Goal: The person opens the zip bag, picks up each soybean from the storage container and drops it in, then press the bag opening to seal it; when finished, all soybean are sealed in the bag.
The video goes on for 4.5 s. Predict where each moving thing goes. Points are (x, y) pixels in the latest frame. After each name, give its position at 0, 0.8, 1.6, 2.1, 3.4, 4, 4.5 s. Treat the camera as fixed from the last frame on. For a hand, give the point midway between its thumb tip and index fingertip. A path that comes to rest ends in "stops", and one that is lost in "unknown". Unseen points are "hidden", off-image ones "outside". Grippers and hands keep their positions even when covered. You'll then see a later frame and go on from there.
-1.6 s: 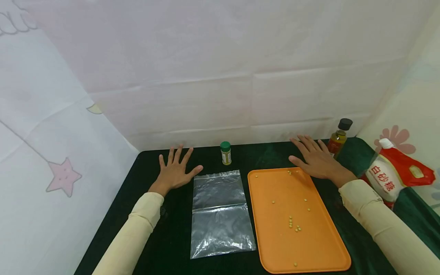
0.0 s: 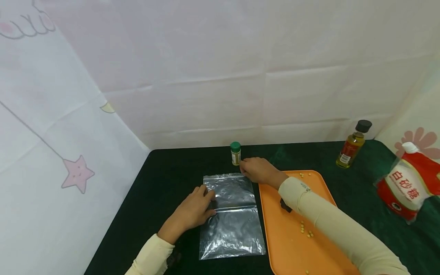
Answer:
clear plastic zip bag: (231, 217) (232, 218) (233, 220) (234, 217) (234, 222) (233, 223) (228, 227)
left hand: (210, 207) (218, 178) (219, 184) (223, 186) (224, 186) (218, 179) (212, 175)
right hand: (238, 173) (239, 178) (234, 186) (231, 188) (231, 188) (231, 198) (231, 217)

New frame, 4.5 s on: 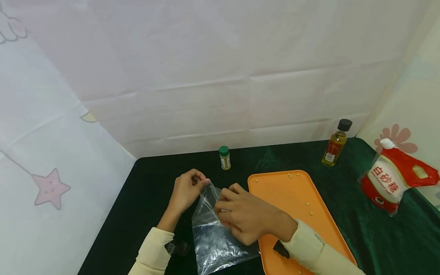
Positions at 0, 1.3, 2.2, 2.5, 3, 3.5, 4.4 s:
small yellow soybean: hidden (274, 206) hidden hidden hidden hidden (249, 177)
left hand: (201, 181) (204, 187) stops
right hand: (221, 223) (261, 188) (267, 205) (267, 203) (257, 190) (250, 181) (245, 176)

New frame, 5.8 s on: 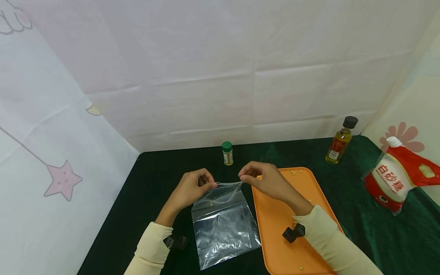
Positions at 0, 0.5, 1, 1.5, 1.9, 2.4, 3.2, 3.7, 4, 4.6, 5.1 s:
small yellow soybean: (241, 180) (237, 182) (235, 184) (235, 185) (233, 186) (209, 201) (209, 201) (209, 201) hidden hidden hidden
right hand: (236, 177) (233, 180) (231, 182) (230, 183) (227, 184) (229, 183) (233, 187) (233, 185) (233, 184) (234, 183) (247, 170)

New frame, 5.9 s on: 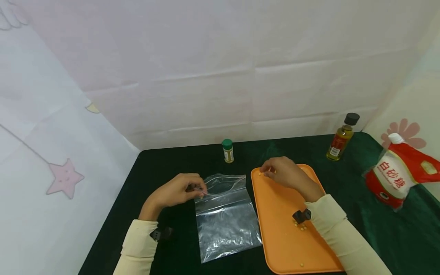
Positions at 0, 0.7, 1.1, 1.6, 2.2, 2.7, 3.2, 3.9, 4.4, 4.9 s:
small yellow soybean: (262, 173) (261, 175) hidden hidden hidden (247, 165) (240, 171) (232, 177) (218, 194) (218, 194)
right hand: (257, 173) (252, 174) (253, 175) (254, 168) (249, 164) (244, 164) (237, 169) (231, 175) (231, 175) (240, 167)

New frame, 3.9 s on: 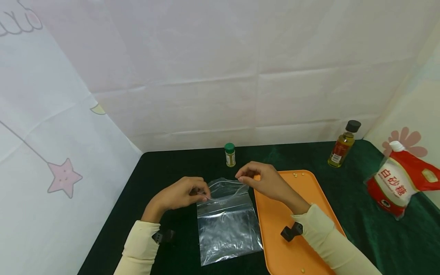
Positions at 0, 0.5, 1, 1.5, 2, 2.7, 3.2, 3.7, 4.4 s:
small yellow soybean: (238, 179) (224, 196) stops
right hand: (234, 178) (233, 178) (243, 170) (276, 159) (290, 164) (296, 172) (296, 173) (296, 175) (298, 168)

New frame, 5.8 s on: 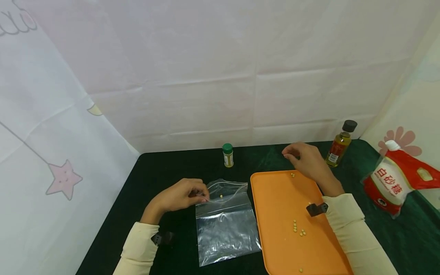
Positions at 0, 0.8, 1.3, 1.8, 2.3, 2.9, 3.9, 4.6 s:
small yellow soybean: hidden (265, 162) (253, 171) (246, 176) (241, 181) (224, 196) stops
right hand: (279, 155) (261, 162) (250, 169) (243, 175) (237, 180) (236, 180) (260, 165) (282, 169)

